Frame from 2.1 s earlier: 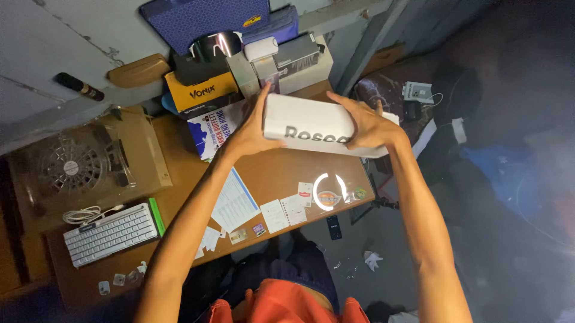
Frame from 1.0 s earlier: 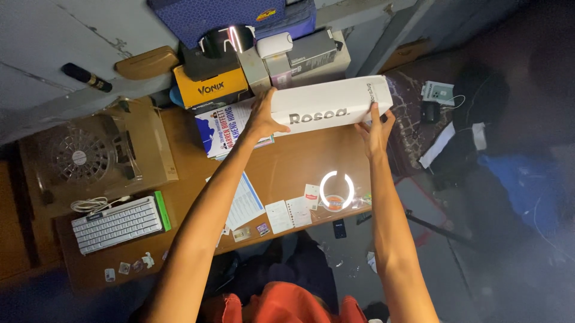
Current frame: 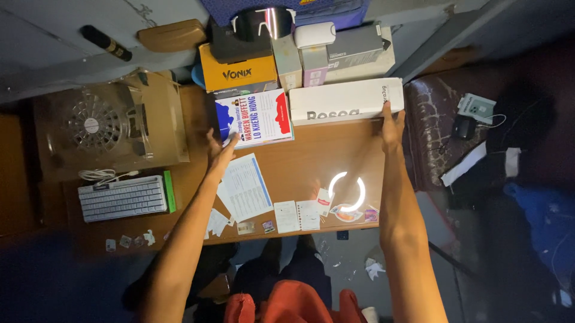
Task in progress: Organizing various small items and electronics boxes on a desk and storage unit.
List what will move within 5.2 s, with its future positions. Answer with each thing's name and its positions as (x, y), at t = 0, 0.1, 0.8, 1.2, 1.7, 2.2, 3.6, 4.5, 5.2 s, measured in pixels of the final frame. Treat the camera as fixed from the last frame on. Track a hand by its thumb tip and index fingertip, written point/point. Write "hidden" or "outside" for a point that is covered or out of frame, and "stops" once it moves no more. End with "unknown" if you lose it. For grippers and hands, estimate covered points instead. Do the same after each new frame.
long white Rosca box: (346, 100) (344, 101) (340, 103) (345, 109) (237, 122) stops
left hand: (240, 135)/(206, 126) (237, 139)/(223, 132) (234, 139)/(223, 136) (238, 144)/(209, 130) (245, 161)/(216, 131) (169, 186)/(171, 199) (5, 302)/outside outside outside
right hand: (388, 104)/(400, 106) (385, 102)/(396, 98) (382, 100)/(396, 101) (382, 109)/(410, 110) (279, 152)/(297, 119) (199, 170)/(196, 162) (11, 285)/outside outside outside

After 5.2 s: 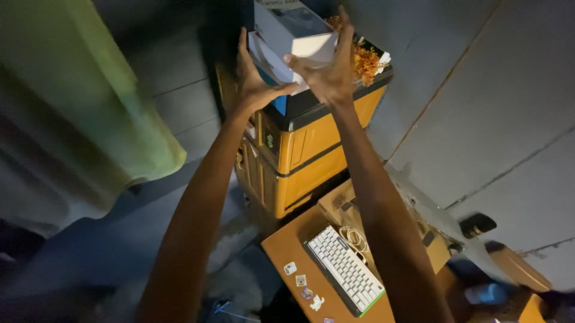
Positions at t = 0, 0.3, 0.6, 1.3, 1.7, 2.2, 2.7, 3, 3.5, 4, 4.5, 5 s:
white OPPO A16 box: (295, 31) (301, 34) (338, 50) (480, 304) outside outside outside stops
red and white iPhone box: (274, 67) (274, 67) (274, 67) (274, 67) (274, 67) (274, 67) (274, 67) (274, 67) (274, 67) (287, 87) (309, 115) (450, 286)
blue and black OPPO box: (283, 101) (283, 101) (283, 101) (283, 101) (283, 101) (283, 101) (283, 101) (283, 101) (270, 93) (281, 98) (298, 132) (441, 316)
left hand: (297, 89)/(246, 28) (299, 88)/(250, 26) (306, 87)/(254, 33) (432, 293)/(425, 276) outside outside (367, 235)/(364, 223) (193, 90)/(203, 77) unknown
right hand: (284, 62)/(342, 8) (293, 60)/(337, 16) (350, 71)/(377, 41) outside outside outside (405, 295)/(423, 270) (303, 149)/(342, 111) (271, 102)/(315, 69) (273, 102)/(306, 73) (304, 146)/(355, 113) outside/(487, 314)

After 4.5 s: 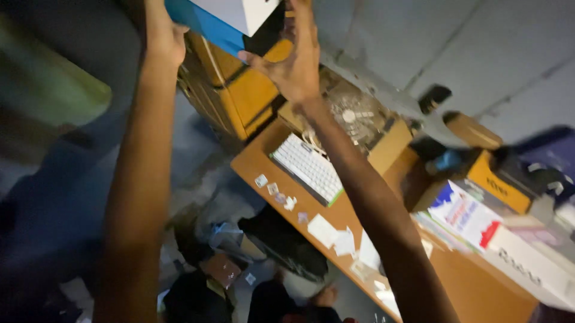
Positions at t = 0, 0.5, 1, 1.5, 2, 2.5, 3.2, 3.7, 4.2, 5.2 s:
red and white iPhone box: (238, 13) (416, 172) (432, 254) (438, 260) stops
blue and black OPPO box: (225, 34) (395, 194) (414, 262) stops
black rectangular case: hidden hidden hidden hidden hidden outside (342, 81) (433, 248) (431, 240) (431, 240)
left hand: outside (360, 153)/(354, 143) (397, 230)/(391, 219) (383, 187)/(375, 189) (216, 24)/(209, 9) outside (308, 80)/(304, 59) (402, 228)/(407, 216) (394, 221)/(396, 208) outside
right hand: (244, 54)/outside (404, 217)/(453, 190) (418, 284)/(470, 268) (455, 220)/(449, 206) (275, 40)/(270, 4) outside (363, 102)/(379, 82) (444, 264)/(454, 256) (445, 260)/(463, 254) outside

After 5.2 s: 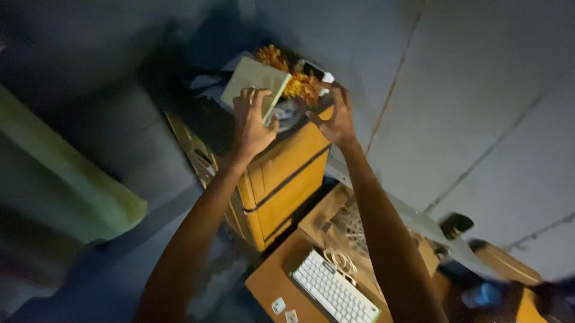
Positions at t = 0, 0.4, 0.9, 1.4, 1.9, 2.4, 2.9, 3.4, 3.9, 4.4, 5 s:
orange artificial bonsai tree: (295, 79) (299, 76) (297, 71) (340, 37) (372, 111) (475, 305) outside outside outside outside outside
white pot with green top: (315, 74) (320, 70) (322, 66) (332, 72) (363, 148) outside outside outside outside outside outside
left hand: (275, 117)/(269, 93) (276, 113)/(258, 76) (268, 113)/(254, 79) (268, 117)/(253, 87) (337, 150)/(323, 114) outside/(450, 312) outside outside outside outside outside
right hand: (307, 113)/(323, 83) (303, 98)/(318, 78) (310, 91)/(320, 79) (361, 71)/(354, 77) (426, 147)/(407, 145) outside outside outside outside outside outside

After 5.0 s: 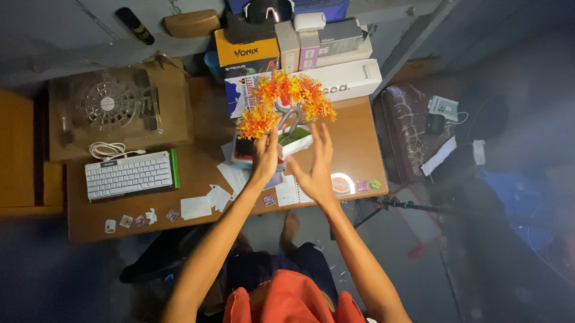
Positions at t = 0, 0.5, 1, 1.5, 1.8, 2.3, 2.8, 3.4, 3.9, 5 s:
black rectangular case: (244, 147) (244, 147) (244, 147) (244, 147) (244, 147) (244, 147) (244, 147) (251, 146) (258, 136) (328, 103)
orange artificial bonsai tree: (284, 103) (319, 111) (317, 117) (334, 129) (347, 143) (346, 154) (341, 154) (337, 146) stops
white pot with green top: (295, 141) (299, 144) (293, 150) (316, 163) (327, 168) (318, 194) (311, 182) stops
left hand: (275, 129)/(284, 124) (305, 166)/(309, 150) (300, 154)/(264, 123) (322, 160)/(303, 147) (326, 170)/(313, 164) (310, 187)/(299, 179) (270, 196)/(268, 192) (236, 157)/(228, 130) (243, 135)/(244, 124) (270, 103)/(273, 102)
right hand: (288, 159)/(313, 125) (307, 148)/(308, 141) (324, 142)/(312, 139) (346, 147)/(340, 143) (355, 158)/(349, 153) (350, 166)/(342, 162) (322, 175)/(341, 159) (264, 163)/(272, 134) (290, 132)/(282, 143) (344, 101)/(351, 96)

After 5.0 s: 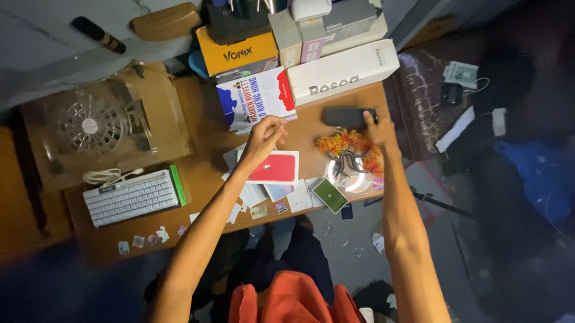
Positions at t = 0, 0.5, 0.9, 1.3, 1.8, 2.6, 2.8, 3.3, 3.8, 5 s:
red and white iPhone box: (270, 167) (270, 167) (280, 162) (280, 165) (274, 165) (279, 159) (275, 159) (279, 151) (302, 140) (292, 145)
black rectangular case: (349, 118) (361, 120) (352, 129) stops
left hand: (282, 128)/(285, 125) (253, 137)/(252, 130) (250, 160)/(240, 149) (257, 168)/(256, 159) (256, 169)/(245, 147) (249, 155)/(246, 138) (248, 155)/(245, 136) (249, 153)/(248, 136) (268, 145)/(266, 131) (218, 78)/(194, 54)
right hand: (366, 113)/(375, 104) (379, 118)/(385, 109) (308, 166)/(308, 153) (283, 187)/(305, 151) (276, 194)/(297, 156) (308, 161)/(311, 138) (300, 166)/(301, 145) (311, 159)/(309, 144) (320, 157)/(328, 142) (304, 162)/(314, 142)

